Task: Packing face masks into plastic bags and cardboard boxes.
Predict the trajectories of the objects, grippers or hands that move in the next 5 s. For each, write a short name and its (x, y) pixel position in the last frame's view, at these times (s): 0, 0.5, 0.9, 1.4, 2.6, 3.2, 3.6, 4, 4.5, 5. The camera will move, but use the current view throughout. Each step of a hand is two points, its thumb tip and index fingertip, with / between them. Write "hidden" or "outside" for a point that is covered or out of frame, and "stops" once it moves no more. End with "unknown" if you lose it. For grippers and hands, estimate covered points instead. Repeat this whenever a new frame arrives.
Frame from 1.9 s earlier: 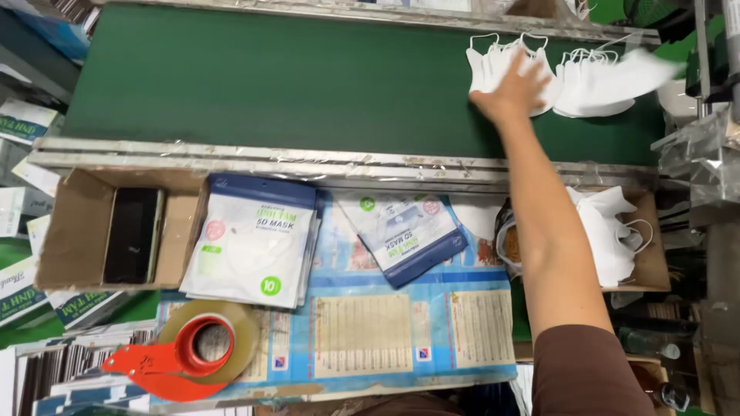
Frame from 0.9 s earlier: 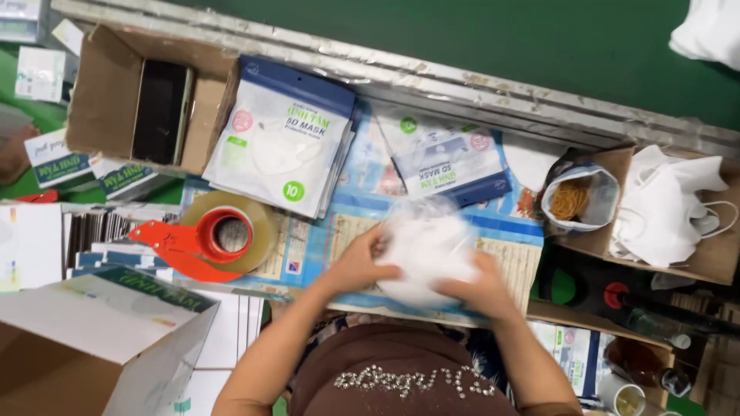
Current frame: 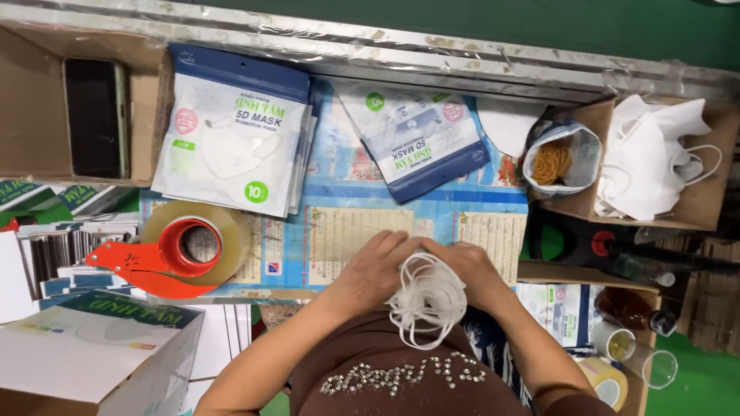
stack of white face masks: (428, 295) (501, 208) (493, 204) (510, 216) hidden hidden hidden hidden hidden hidden
stack of white face masks: outside outside outside outside outside outside outside outside (396, 239) (394, 246)
blue-topped plastic mask bag: (425, 148) (431, 139) (442, 140) (448, 165) (444, 279) (404, 241) (245, 114) (224, 102) stops
left hand: (411, 278)/(426, 257) (428, 180)/(433, 169) (437, 181)/(441, 169) (459, 219)/(460, 209) (441, 284)/(431, 276) (380, 226)/(362, 205) (258, 137)/(189, 91) (281, 154)/(223, 111) (384, 235)/(385, 199) (383, 267)/(385, 240)
right hand: (430, 276)/(424, 237) (471, 214)/(469, 201) (464, 214)/(461, 203) (460, 223)/(459, 206) (444, 281)/(443, 273) (459, 267)/(453, 259) (442, 23)/outside outside (400, 253)/(408, 196) (408, 263)/(411, 224)

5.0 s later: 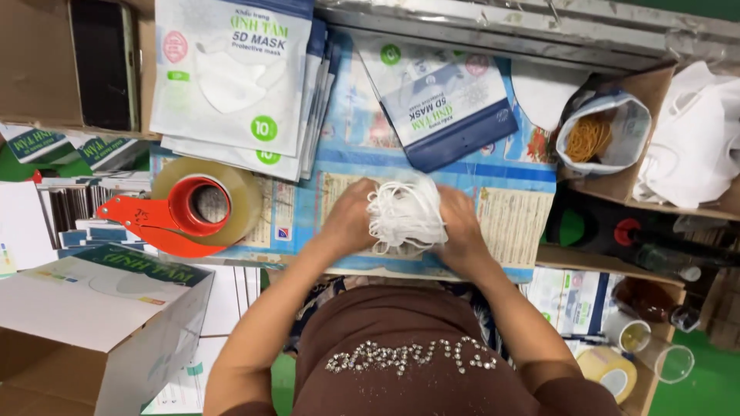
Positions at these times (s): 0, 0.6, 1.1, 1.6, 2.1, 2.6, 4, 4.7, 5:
stack of white face masks: (407, 214) (442, 269) (520, 175) (511, 179) (510, 171) (466, 217) hidden hidden hidden
blue-topped plastic mask bag: (449, 110) (449, 110) (454, 102) (454, 103) (482, 107) (439, 153) (466, 242) (233, 60) (235, 59)
stack of filled mask bags: (245, 98) (245, 98) (245, 98) (245, 98) (245, 98) (245, 98) (245, 98) (245, 98) (250, 78)
left hand: (394, 236)/(398, 209) (425, 260)/(455, 241) (450, 139)/(451, 133) (451, 125)/(455, 119) (465, 132)/(464, 124) (465, 202)/(462, 182) (445, 235)/(428, 236) (205, 68)/(130, 30) (202, 61)/(134, 26)
right hand: (420, 233)/(426, 193) (433, 253)/(431, 208) (488, 181)/(479, 165) (474, 186)/(473, 165) (467, 176)/(459, 163) (453, 206)/(457, 187) (487, 235)/(489, 212) (361, 68)/(345, 56) (325, 93)/(306, 89)

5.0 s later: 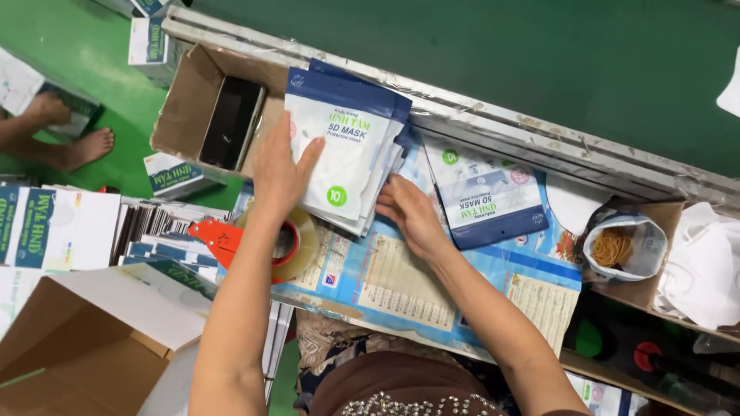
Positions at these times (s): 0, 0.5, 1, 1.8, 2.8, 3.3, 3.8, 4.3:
blue-topped plastic mask bag: (339, 144) (380, 223) hidden hidden hidden hidden hidden hidden
stack of filled mask bags: (345, 158) (382, 205) (423, 300) (333, 280) (109, 362) hidden hidden hidden
left hand: (320, 141)/(283, 112) (342, 247)/(306, 170) (385, 292)/(380, 259) (302, 310)/(303, 276) (125, 366)/(136, 363) unknown
right hand: (397, 180)/(380, 175) (397, 265)/(407, 219) (474, 308)/(439, 268) (446, 282)/(431, 251) (435, 282)/(425, 270) (527, 118)/(587, 56) (563, 105)/(600, 71) (586, 99)/(622, 71)

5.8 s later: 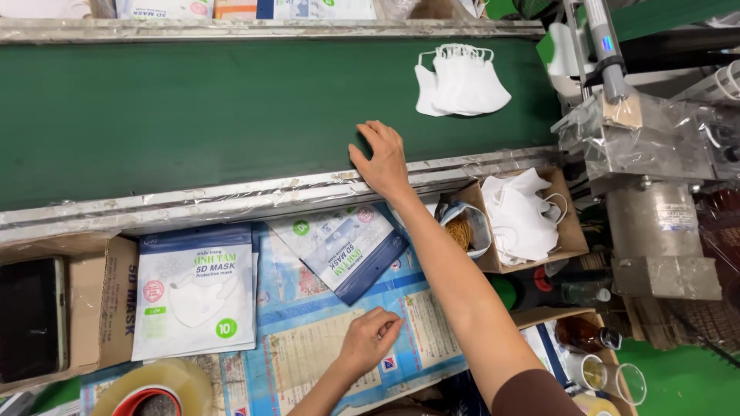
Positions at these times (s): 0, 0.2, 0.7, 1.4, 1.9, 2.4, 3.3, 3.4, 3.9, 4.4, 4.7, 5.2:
stack of white face masks: (462, 86) (462, 86) (417, 71) (335, 312) (356, 340) (360, 368) (419, 270) (416, 271) (409, 287) hidden hidden hidden
blue-topped plastic mask bag: (353, 254) (353, 254) (353, 254) (353, 254) (353, 254) (353, 254) (349, 251) (349, 246) (344, 257) (347, 340) (358, 351) (379, 351)
left hand: (400, 324)/(397, 324) (398, 325)/(396, 324) (393, 320)/(389, 320) (341, 333)/(334, 312) (328, 377)/(337, 334) (370, 377)/(369, 351) (357, 281)/(357, 276) (354, 276)/(354, 270) (353, 286)/(348, 284) (388, 354)/(380, 340) (402, 376)/(392, 354) (381, 344)/(373, 341)
right hand: (353, 148)/(361, 127) (348, 154)/(350, 126) (407, 111)/(417, 75) (376, 341)/(372, 284) (390, 368)/(379, 333) (365, 366)/(358, 330) (394, 295)/(390, 279) (392, 296)/(391, 280) (377, 311)/(372, 295) (382, 353)/(377, 322) (390, 355)/(384, 337) (392, 342)/(389, 326)

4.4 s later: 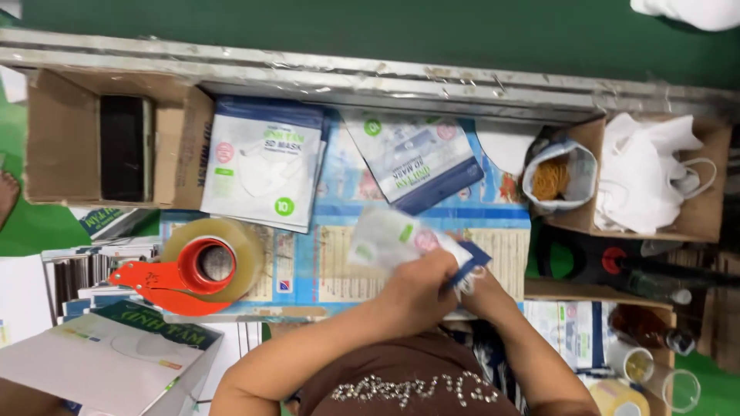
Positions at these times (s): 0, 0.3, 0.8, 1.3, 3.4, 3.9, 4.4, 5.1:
blue-topped plastic mask bag: (414, 246) (423, 261) (456, 273) (453, 269) (272, 144) stops
left hand: (456, 276)/(452, 260) (465, 303)/(463, 279) (456, 266)/(447, 259) (447, 251)/(434, 252) unknown
right hand: (442, 269)/(447, 238) (450, 273)/(450, 255) (466, 267)/(468, 249) (472, 283)/(476, 281) (507, 18)/outside (515, 20)/outside (517, 23)/outside (509, 24)/outside

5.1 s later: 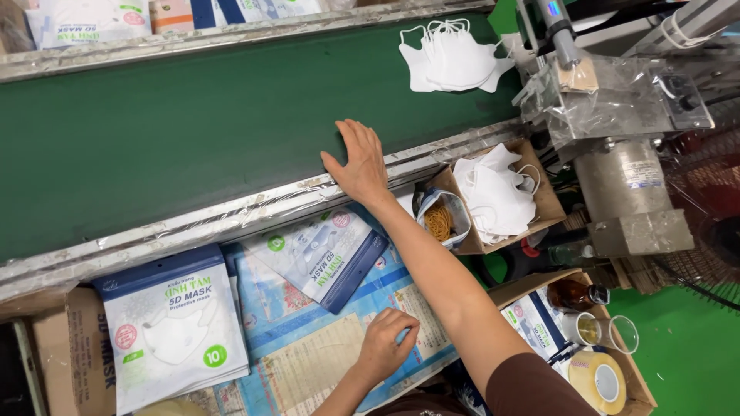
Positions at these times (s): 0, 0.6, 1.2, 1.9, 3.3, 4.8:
stack of white face masks: (453, 62) (453, 62) (364, 69) (331, 208) (290, 353) (349, 372)
left hand: (415, 329)/(414, 326) (414, 331)/(414, 328) (411, 328)/(409, 327) (327, 310)/(319, 276) (314, 357)/(316, 342) (356, 374)/(341, 337)
right hand: (326, 155)/(340, 121) (324, 156)/(338, 122) (346, 104)/(367, 56) (382, 221)/(378, 193) (344, 329)/(338, 305) (363, 358)/(356, 328)

